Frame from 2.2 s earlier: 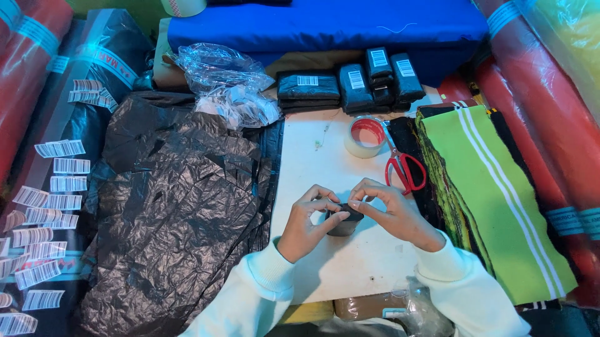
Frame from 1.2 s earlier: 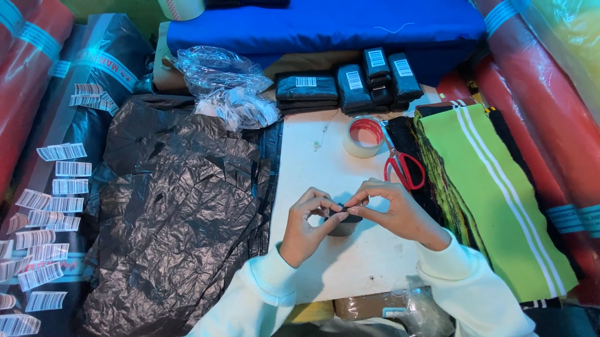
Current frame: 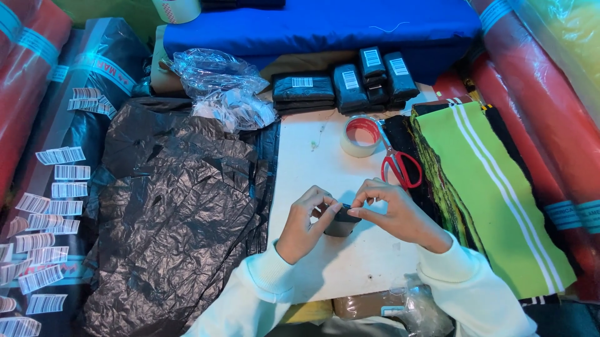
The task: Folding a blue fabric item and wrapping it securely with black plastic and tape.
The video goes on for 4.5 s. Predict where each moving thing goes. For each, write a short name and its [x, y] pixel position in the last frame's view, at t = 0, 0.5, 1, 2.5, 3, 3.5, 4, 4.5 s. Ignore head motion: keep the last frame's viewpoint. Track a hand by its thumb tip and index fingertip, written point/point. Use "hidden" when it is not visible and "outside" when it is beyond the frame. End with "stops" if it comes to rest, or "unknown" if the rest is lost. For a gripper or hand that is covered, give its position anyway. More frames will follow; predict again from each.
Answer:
left hand: [338, 203]/[339, 210] [342, 211]/[341, 215] [344, 216]/[345, 216] [346, 228]/[344, 212] [342, 222]/[343, 222] [343, 220]/[342, 221] [345, 220]/[343, 216] [345, 223]/[342, 224]
right hand: [352, 210]/[354, 215] [353, 207]/[356, 217] [355, 212]/[357, 220] [354, 227]/[355, 222] [350, 216]/[350, 221] stops

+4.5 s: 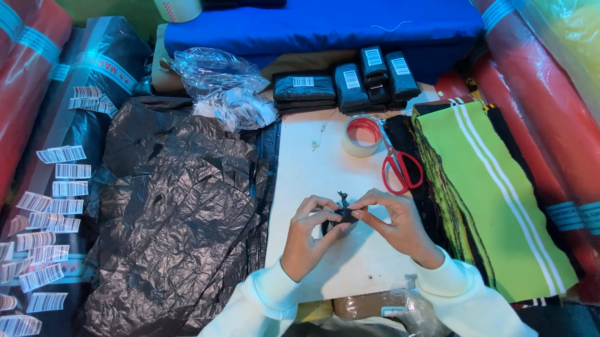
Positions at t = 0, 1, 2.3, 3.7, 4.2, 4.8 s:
right hand: [353, 213]/[351, 212] [354, 222]/[346, 197] [357, 213]/[344, 209] [352, 214]/[346, 213] stops

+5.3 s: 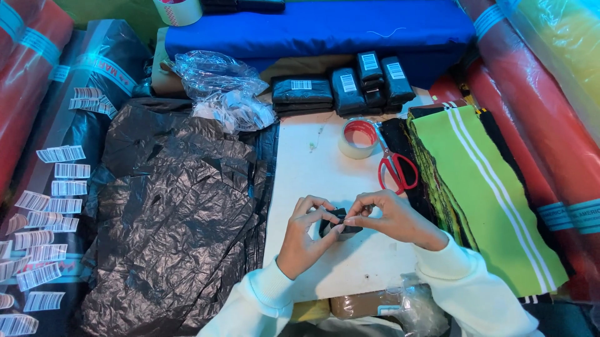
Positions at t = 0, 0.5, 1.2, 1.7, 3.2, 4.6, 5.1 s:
right hand: [346, 220]/[347, 226] [351, 220]/[352, 224] [348, 216]/[352, 228] [350, 212]/[352, 228] [347, 236]/[346, 229] [347, 227]/[345, 229] [345, 228]/[350, 233]

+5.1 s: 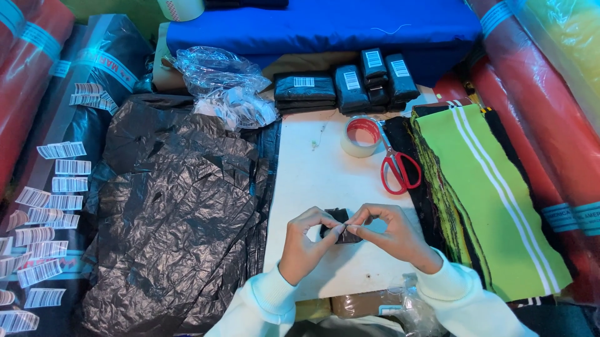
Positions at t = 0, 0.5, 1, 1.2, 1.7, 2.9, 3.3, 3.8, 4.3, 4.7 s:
left hand: [340, 226]/[340, 229] [336, 226]/[337, 228] [342, 250]/[346, 241] [341, 247]/[347, 241] [341, 252]/[345, 246] [341, 234]/[338, 224] [338, 232]/[335, 229] [342, 232]/[335, 227] [338, 226]/[335, 227] [338, 224]/[340, 221]
right hand: [348, 227]/[353, 232] [348, 243]/[344, 233] [351, 246]/[348, 225] [351, 246]/[347, 225] [348, 249]/[338, 230] [347, 225]/[339, 224] [345, 226]/[335, 222] [342, 221]/[345, 227] stops

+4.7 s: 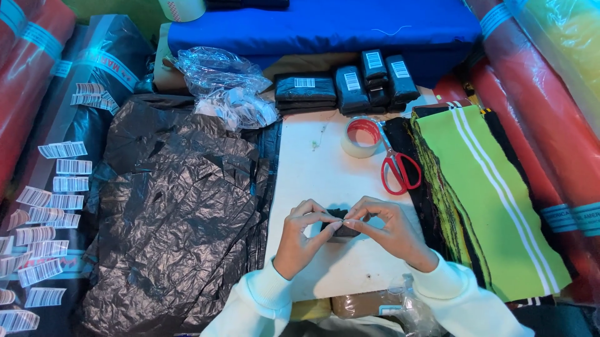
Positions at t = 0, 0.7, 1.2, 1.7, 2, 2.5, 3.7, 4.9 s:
left hand: [339, 223]/[341, 220] [337, 225]/[334, 223] [334, 222]/[332, 212] [344, 250]/[347, 241] [344, 248]/[348, 241] [342, 252]/[345, 237] [337, 230]/[336, 230] [339, 225]/[337, 229]
right hand: [346, 223]/[345, 226] [346, 224]/[350, 229] [344, 240]/[341, 233] [349, 241]/[346, 227] [348, 241]/[343, 222] [350, 234]/[347, 225] [346, 229]/[348, 233] [347, 225]/[348, 230]

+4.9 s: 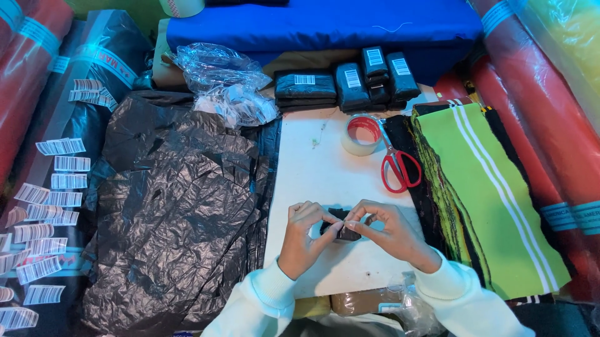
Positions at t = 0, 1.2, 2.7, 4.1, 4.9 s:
left hand: [340, 223]/[338, 227] [324, 214]/[333, 211] [356, 250]/[353, 243] [350, 259]/[351, 249] [344, 260]/[349, 247]
right hand: [347, 223]/[348, 229] [346, 237]/[349, 230] [360, 247]/[348, 223] [397, 118]/[395, 123] [384, 107]/[387, 106]

